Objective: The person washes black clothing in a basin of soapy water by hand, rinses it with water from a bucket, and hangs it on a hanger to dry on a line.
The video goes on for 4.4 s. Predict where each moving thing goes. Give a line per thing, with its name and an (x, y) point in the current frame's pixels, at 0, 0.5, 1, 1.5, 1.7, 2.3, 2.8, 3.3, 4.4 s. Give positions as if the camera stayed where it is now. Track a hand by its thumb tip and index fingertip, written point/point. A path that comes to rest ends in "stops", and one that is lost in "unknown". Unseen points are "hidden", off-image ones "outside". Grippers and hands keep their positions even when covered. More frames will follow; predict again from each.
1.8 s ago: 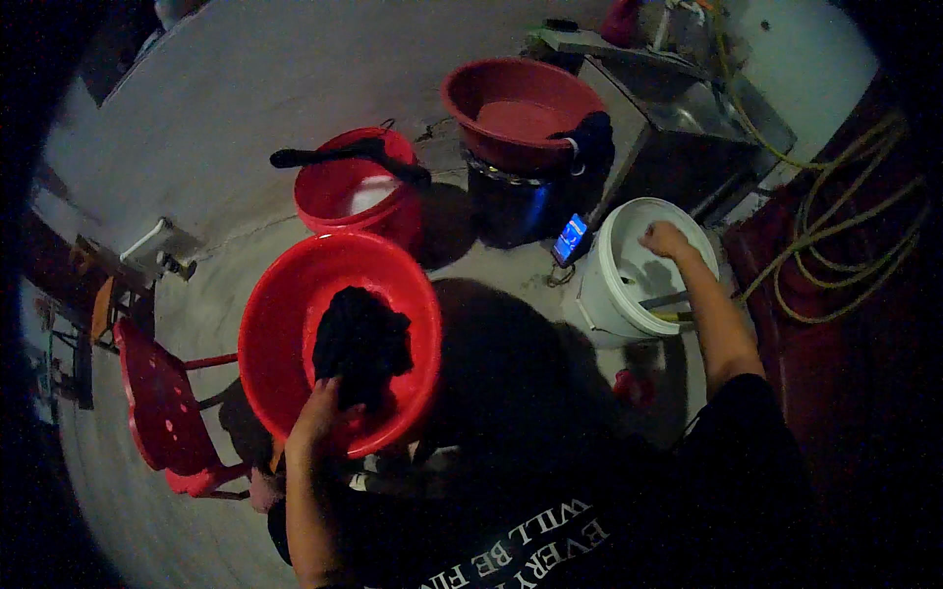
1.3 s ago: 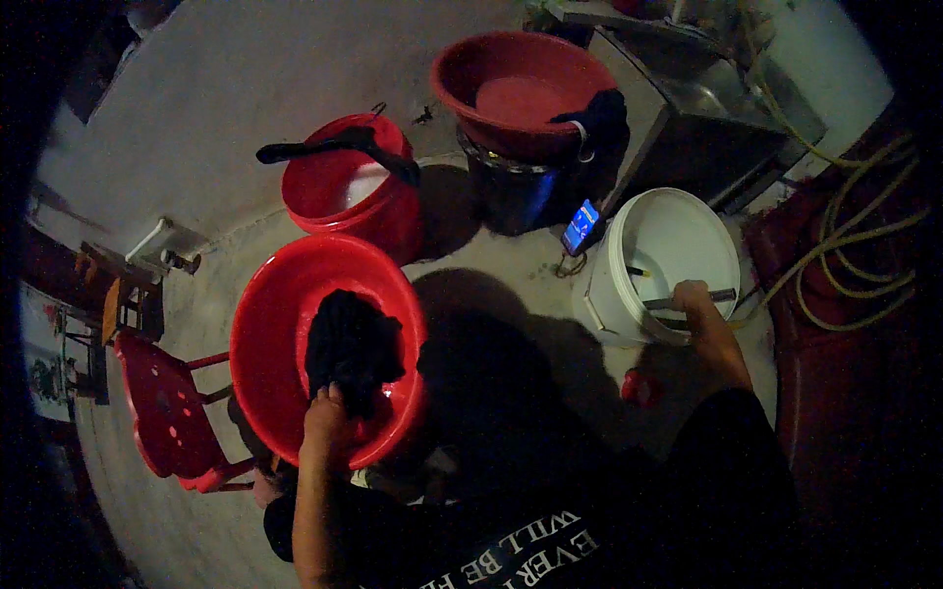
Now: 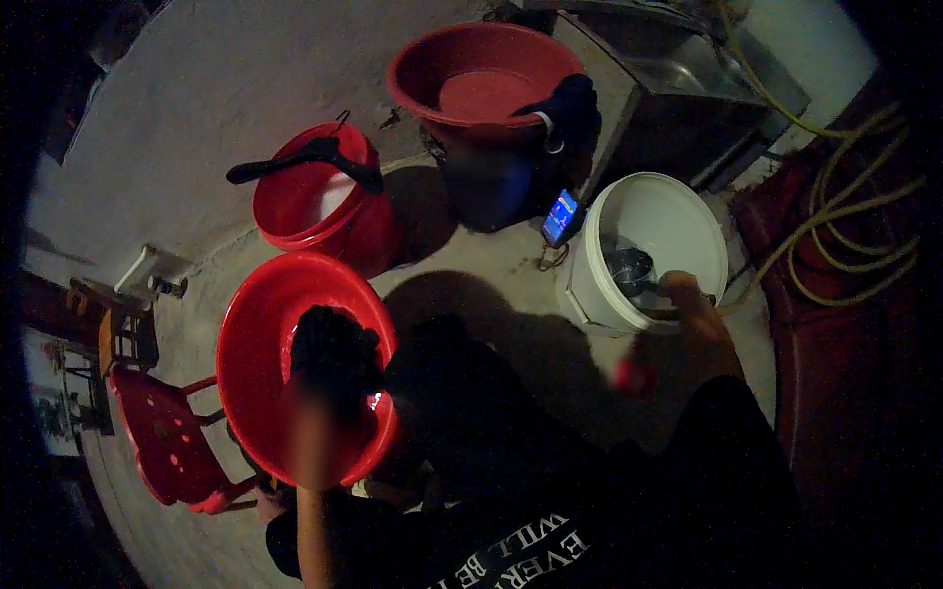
wet black garment: (334, 359) (346, 344) (341, 357) (336, 359) (332, 369) (335, 352) (331, 363) (325, 370) (339, 361)
long-handled metal ladle: (645, 283) (659, 268) (654, 251) (664, 245) (678, 235) (377, 294) (326, 330) (271, 345) (551, 233)
left hand: (335, 432)/(310, 397) (331, 411)/(325, 397) (345, 420)/(321, 382) (338, 396)/(319, 378) (328, 394)/(321, 383) (314, 358)/(317, 351) (320, 374)/(319, 376) (335, 382)/(322, 385) (335, 391)/(317, 384)
right hand: (660, 291)/(668, 294) (664, 282)/(674, 290) (694, 275)/(706, 283) (725, 280)/(735, 290) (741, 274)/(752, 285) (537, 268)/(556, 259) (428, 277)/(443, 246) (373, 271)/(362, 250) (676, 262)/(680, 279)

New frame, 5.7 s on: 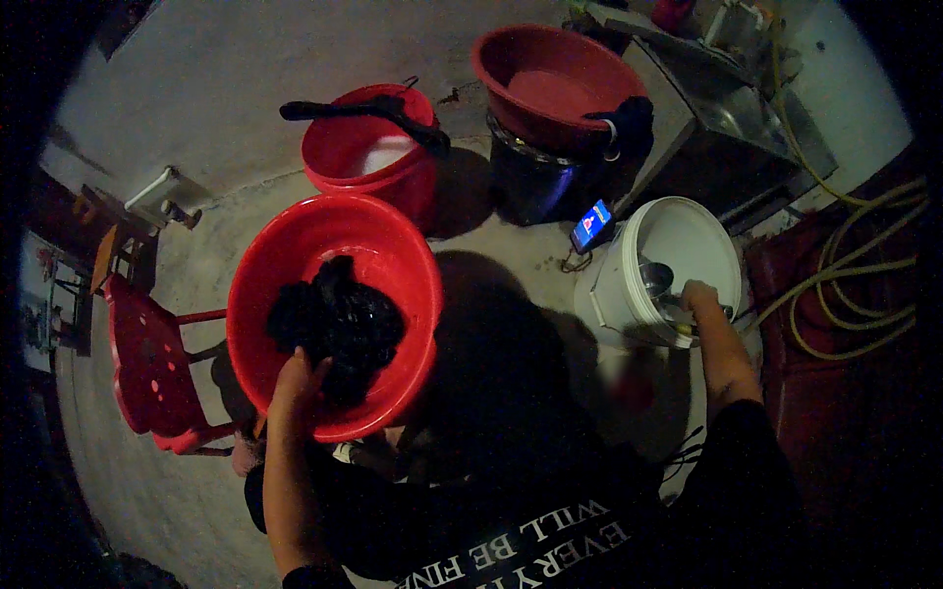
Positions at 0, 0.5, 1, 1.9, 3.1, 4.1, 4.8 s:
wet black garment: (337, 324) (338, 324) (340, 322) (340, 321) (307, 307) (351, 312) (341, 334)
long-handled metal ladle: (665, 289) (663, 292) (663, 297) (694, 270) (393, 226) (313, 222) (512, 177)
left hand: (327, 362)/(309, 358) (327, 362)/(309, 360) (332, 361)/(311, 355) (333, 348)/(314, 341) (288, 294)/(270, 277) (369, 351)/(364, 326) (356, 366)/(351, 346)
right hand: (690, 307)/(691, 300) (681, 306)/(684, 304) (678, 311)/(683, 313) (727, 314)/(731, 323) (524, 256)/(523, 240) (445, 209)/(426, 184) (615, 244)/(616, 237)

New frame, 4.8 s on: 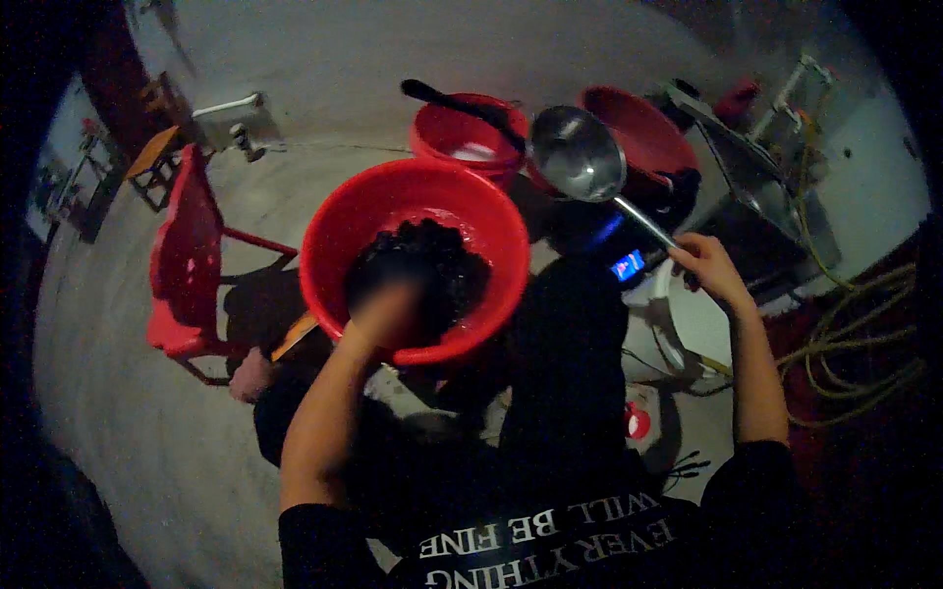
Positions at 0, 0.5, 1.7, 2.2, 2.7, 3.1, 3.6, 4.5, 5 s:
wet black garment: (420, 278) (431, 275) (421, 277) (403, 276) (438, 278) (423, 271) (422, 274) (429, 267) (438, 252)
long-handled metal ladle: (607, 188) (727, 307) hidden hidden hidden hidden hidden hidden hidden
left hand: (424, 311)/(424, 292) (425, 331)/(437, 282) (417, 318)/(420, 291) (441, 327)/(437, 318) (496, 357)/(463, 356) (480, 361)/(451, 359) stops
right hand: (673, 254)/(672, 253) (752, 349)/(759, 344) (703, 285)/(709, 281) (423, 268)/(398, 224) (393, 254)/(390, 230) (455, 247)/(431, 220) (391, 283)/(391, 254) (414, 264)/(425, 233) (405, 279)/(405, 250)

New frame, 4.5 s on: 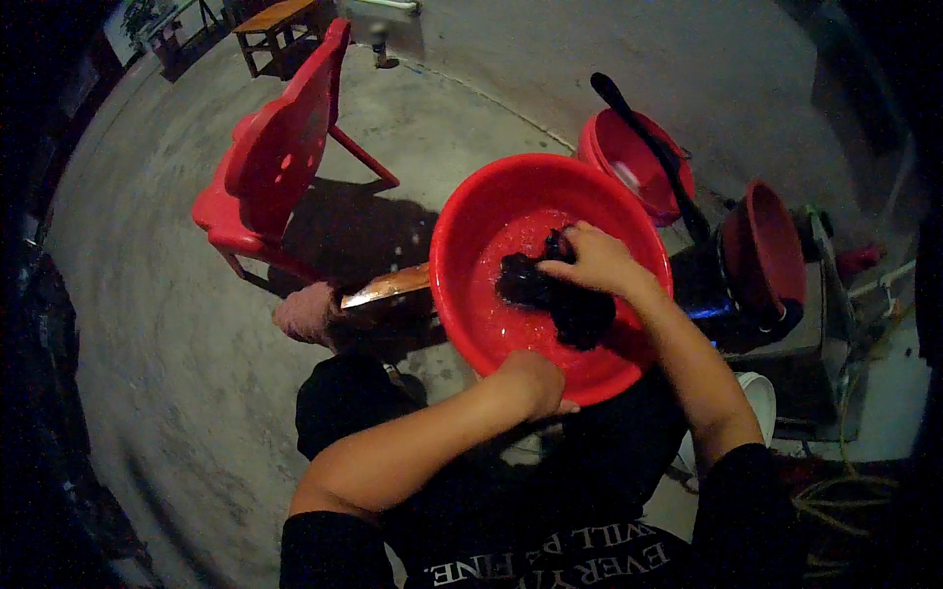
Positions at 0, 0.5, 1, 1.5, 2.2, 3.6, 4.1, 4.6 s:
wet black garment: (560, 292) (566, 272) (552, 281) (534, 296) (560, 289) (552, 287) (531, 272) (552, 268)
left hand: (574, 413)/(540, 393) (577, 412)/(543, 391) (557, 366)/(522, 354) (499, 280)/(478, 237) (555, 259)/(550, 238) (535, 275)/(536, 238) (569, 249)/(558, 239) (546, 238)/(529, 224)
right hand: (550, 284)/(569, 252) (521, 282)/(534, 253) (564, 227)/(557, 232) (590, 255)/(598, 217) (617, 269)/(614, 252) (644, 271)/(654, 234) (640, 275)/(652, 239) (635, 269)/(647, 235)

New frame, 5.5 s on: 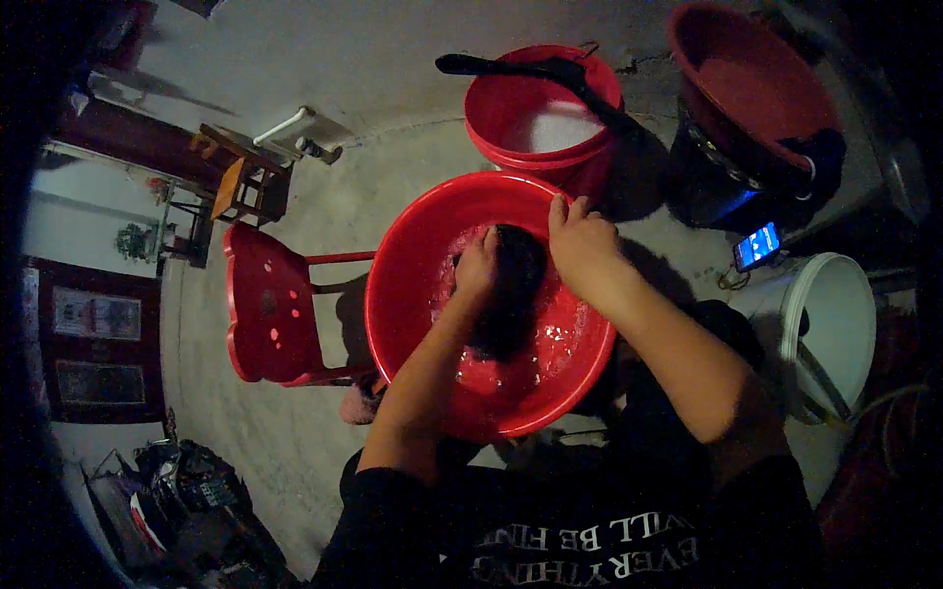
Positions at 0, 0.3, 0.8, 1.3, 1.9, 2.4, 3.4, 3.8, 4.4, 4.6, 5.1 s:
wet black garment: (504, 292) (469, 278) (489, 316) (522, 325) (506, 318) (506, 313) (517, 311) (510, 291) (494, 312) (496, 310) (487, 311)
left hand: (492, 231)/(493, 237) (425, 223)/(443, 229) (498, 325)/(498, 317) (525, 273)/(481, 253) (479, 305)/(475, 270) (538, 274)/(523, 259) (538, 269)/(517, 252) (487, 228)/(489, 238) (521, 288)/(507, 258) (520, 266)/(505, 253) (453, 252)/(464, 258)
right hand: (573, 244)/(565, 197) (573, 241)/(563, 194) (574, 241)/(563, 194) (572, 236)/(567, 196) (576, 248)/(562, 195) (579, 248)/(569, 199) (575, 249)/(568, 218) stops

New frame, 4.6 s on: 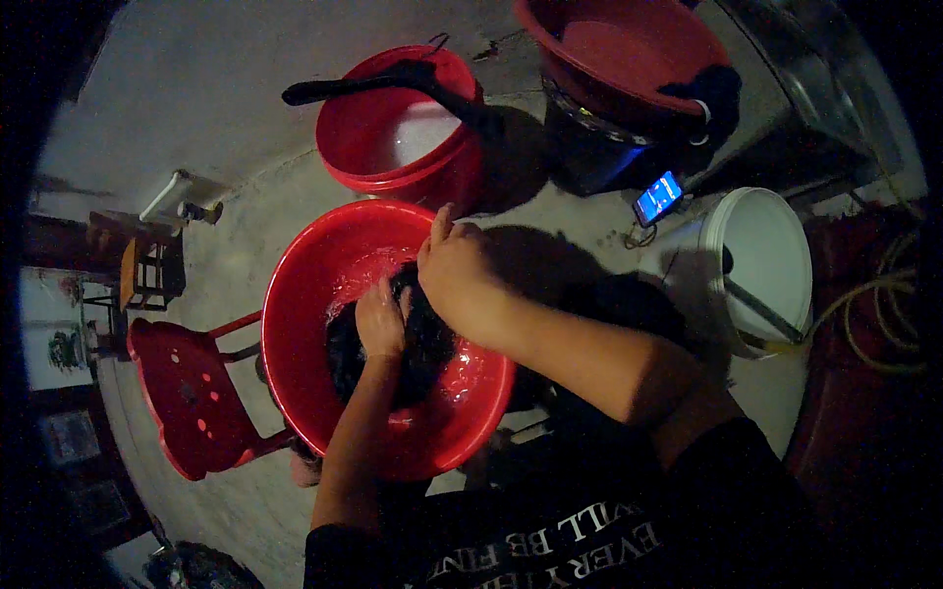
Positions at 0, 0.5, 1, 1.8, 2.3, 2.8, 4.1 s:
wet black garment: (395, 339) (389, 341) (391, 348) (384, 336) (380, 313) (410, 320) (297, 358)
left hand: (407, 287)/(389, 279) (336, 293)/(352, 292) (428, 305)/(402, 284) (345, 335)/(325, 311) (407, 264)/(392, 264) (396, 326)/(370, 289) (225, 381)/(226, 327)
right hand: (444, 261)/(442, 236) (444, 260)/(442, 235) (449, 264)/(441, 235) (444, 262)/(439, 234) (443, 259)/(444, 229) (447, 254)/(447, 230) (356, 356)/(317, 323)

